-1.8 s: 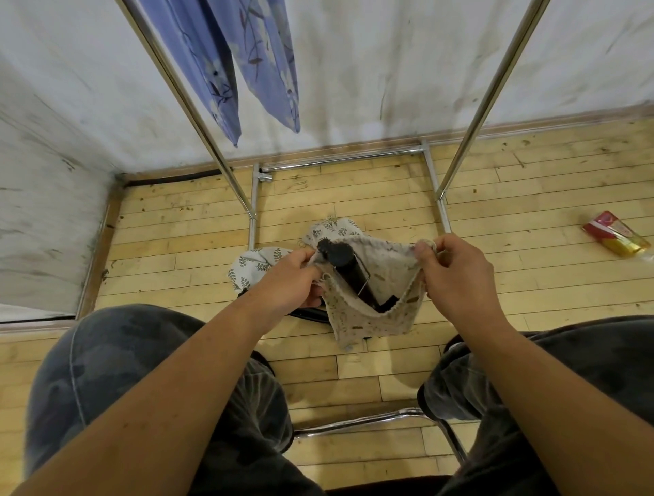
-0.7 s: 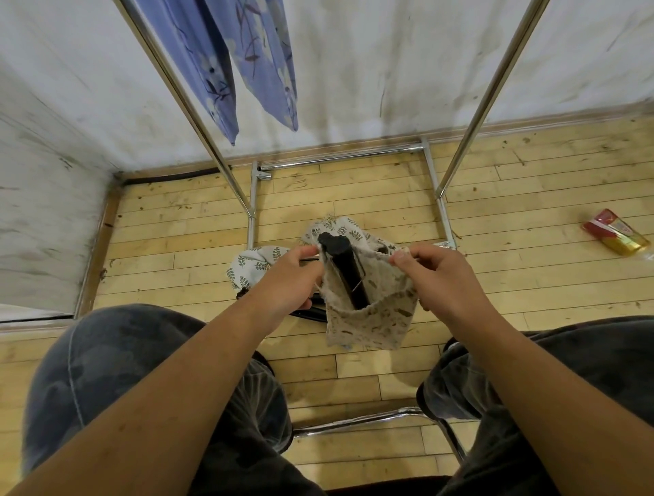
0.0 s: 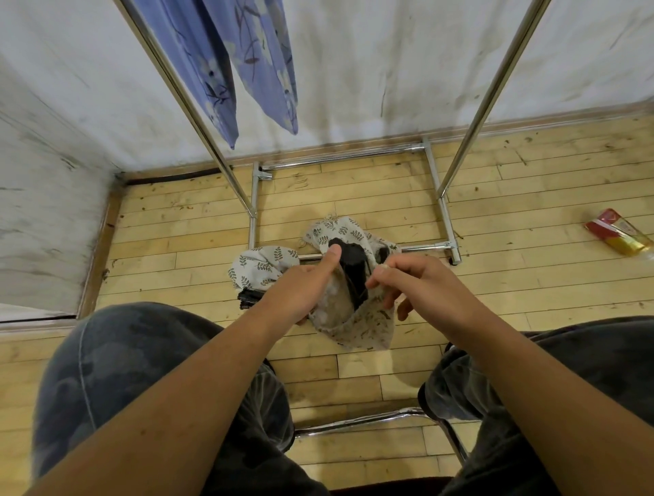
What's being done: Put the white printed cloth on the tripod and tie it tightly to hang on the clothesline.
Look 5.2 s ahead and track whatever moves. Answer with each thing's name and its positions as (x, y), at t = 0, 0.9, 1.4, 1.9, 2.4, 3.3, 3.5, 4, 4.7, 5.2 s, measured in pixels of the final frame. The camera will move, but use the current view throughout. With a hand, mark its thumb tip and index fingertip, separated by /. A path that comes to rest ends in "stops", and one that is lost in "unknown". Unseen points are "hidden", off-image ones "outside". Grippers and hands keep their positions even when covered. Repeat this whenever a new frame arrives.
white cat-print drawstring bag: (356, 312) (355, 317) (354, 322) (375, 318) (381, 322) (370, 329) (366, 329) (369, 328) (364, 325) (369, 330)
black tripod-like hand pump: (355, 272) (355, 281) (360, 277) (363, 275) (363, 283) (359, 297) (354, 294) (358, 292) (364, 290) (364, 295)
left hand: (341, 240)/(335, 276) (366, 284)/(358, 254) (357, 285)/(362, 263) (342, 279)/(362, 258) (365, 280)/(370, 268) (385, 314)/(386, 292) (386, 311)/(387, 286) (383, 292)/(390, 280) (383, 304)/(382, 244) (381, 304)/(391, 282)
right hand: (376, 267)/(371, 288) (369, 282)/(360, 283) (363, 291)/(358, 291) (373, 288)/(376, 298) (370, 279)/(370, 290) (362, 289)/(373, 304) (362, 285)/(367, 296) (373, 266)/(356, 279) (373, 269)/(359, 293) (371, 269)/(367, 296)

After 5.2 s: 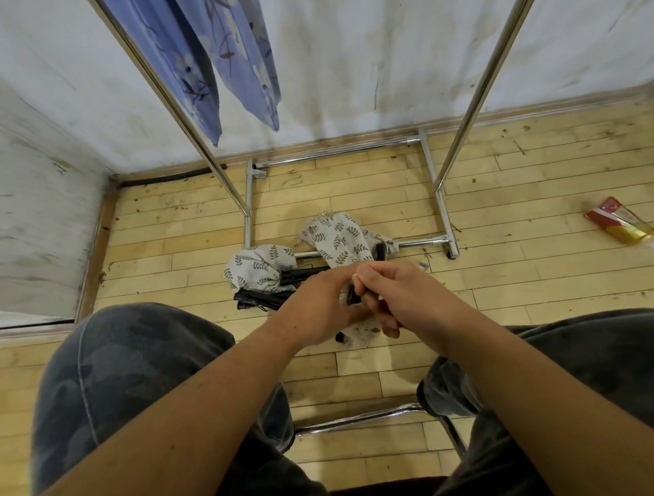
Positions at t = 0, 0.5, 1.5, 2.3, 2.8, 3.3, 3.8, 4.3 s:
white cat-print drawstring bag: (360, 331) (365, 320) (366, 336) (358, 337) (369, 329) (358, 307) (345, 252) (299, 104)
black tripod-like hand pump: (354, 296) (355, 298) (359, 303) (359, 291) (361, 302) (360, 284) (308, 125) hidden
left hand: (373, 304)/(381, 282) (361, 289)/(368, 249) (383, 312)/(386, 294) (386, 310)/(378, 255) (372, 317)/(374, 291) (350, 254)/(364, 252) (297, 3)/(315, 41) unknown
right hand: (360, 269)/(356, 297) (348, 269)/(342, 293) (351, 275)/(344, 300) (363, 267)/(364, 295) (358, 265)/(354, 296) (352, 210)/(354, 276) outside/(299, 20) unknown

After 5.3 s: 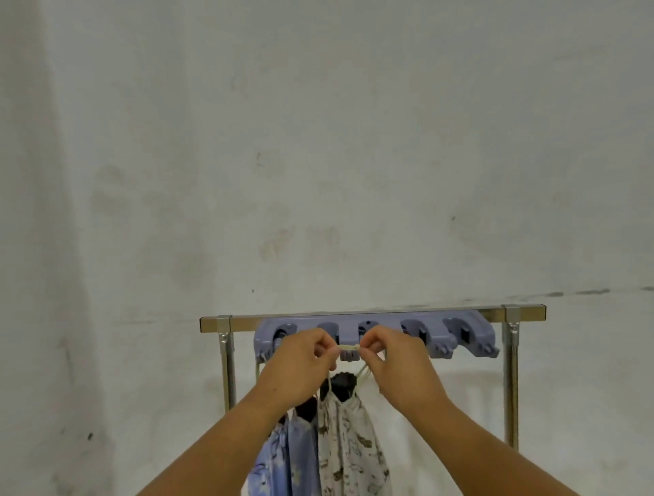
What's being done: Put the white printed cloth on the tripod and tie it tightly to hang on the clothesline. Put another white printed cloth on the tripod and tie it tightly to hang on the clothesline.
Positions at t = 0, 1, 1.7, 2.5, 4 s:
white cat-print drawstring bag: (353, 450) outside outside stops
black tripod-like hand pump: (343, 387) (359, 409) (353, 424) hidden hidden
left hand: (338, 343)/(338, 353) (353, 413)/(357, 396) outside outside outside
right hand: (361, 346)/(360, 349) (372, 414)/(358, 408) outside outside outside

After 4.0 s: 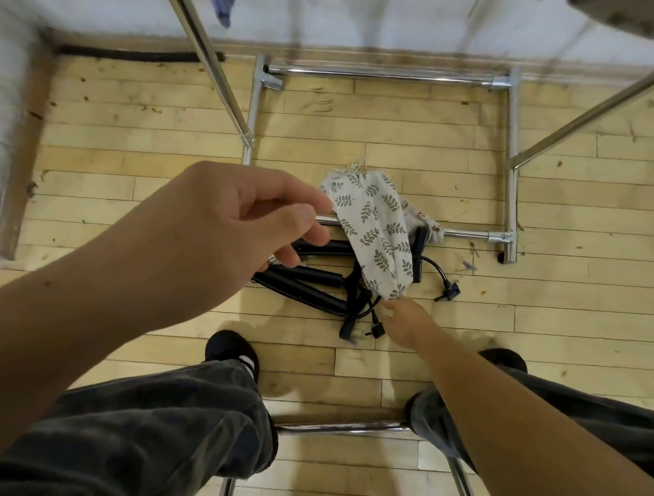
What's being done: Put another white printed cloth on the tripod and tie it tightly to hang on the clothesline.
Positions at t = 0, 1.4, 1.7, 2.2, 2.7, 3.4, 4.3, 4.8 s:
white leaf-print drawstring bag: (372, 231) (366, 227) (316, 312) (269, 360) (320, 320) (364, 311) (338, 310) (353, 336)
left hand: (310, 208)/(341, 212) (320, 279)/(320, 275) (324, 227)/(306, 253) (283, 330)/(275, 332) (335, 373)/(363, 363) (309, 256)/(328, 243) (366, 271)/(358, 282) (357, 312)/(375, 282)
right hand: (392, 312)/(391, 308) (356, 305)/(359, 273) (313, 336)/(308, 277) (244, 412)/(228, 345) (387, 277)/(342, 296) (387, 335)/(375, 311) (401, 342)/(401, 295) (424, 297)/(388, 304)

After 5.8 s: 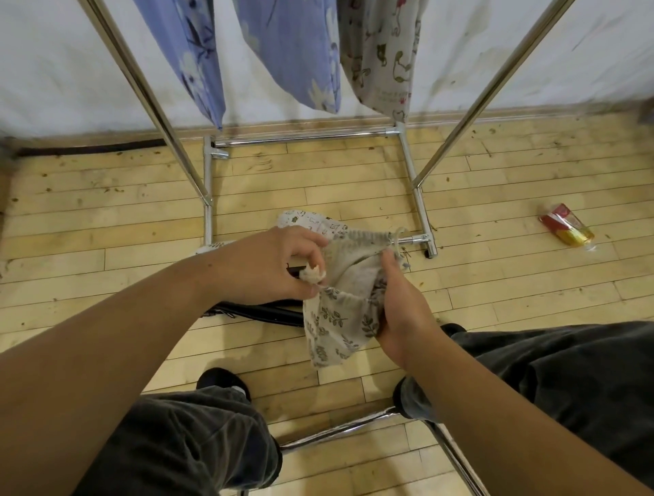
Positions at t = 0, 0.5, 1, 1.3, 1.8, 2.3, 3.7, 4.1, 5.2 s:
white leaf-print drawstring bag: (347, 297) (365, 281) (371, 275) (365, 280) (353, 291) (351, 262) (357, 249) (355, 248) (332, 255)
left hand: (323, 295)/(325, 284) (335, 307)/(323, 309) (326, 254)/(325, 259) (333, 256)/(339, 256) (314, 256)/(320, 258) (320, 255)/(330, 217) (335, 272)/(357, 232) (333, 273)/(353, 237) (317, 276)/(314, 226)
right hand: (386, 250)/(352, 267) (404, 252)/(382, 257) (404, 248)/(384, 259) (402, 246)/(377, 253) (396, 253)/(383, 275) (398, 264)/(390, 262) (402, 288)/(400, 277) (404, 286)/(401, 278) (385, 264)/(384, 264)

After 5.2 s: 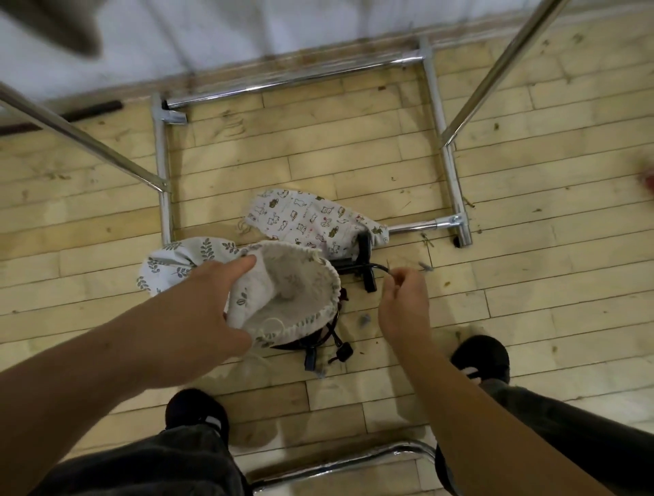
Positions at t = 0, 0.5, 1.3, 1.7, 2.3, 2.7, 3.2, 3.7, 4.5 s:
white leaf-print drawstring bag: (284, 292) (279, 300) (264, 306) (264, 308) (260, 305) (225, 288) (180, 323) (192, 434) outside
black tripod-like hand pump with hose: (349, 267) (349, 267) (349, 267) (308, 266) (321, 271) (349, 272) (405, 329) hidden hidden
left hand: (255, 335)/(257, 245) (252, 329)/(255, 241) (235, 353)/(244, 260) (237, 352)/(240, 264) (229, 342)/(231, 252) (170, 288)/(180, 197) (126, 343)/(120, 194) (120, 480)/(127, 302) outside
right hand: (387, 274)/(387, 274) (307, 298)/(305, 284) (360, 292)/(359, 264) (350, 285)/(335, 252) (362, 288)/(361, 266) (398, 291)/(402, 275) (439, 326)/(456, 311) (425, 407)/(428, 398) outside

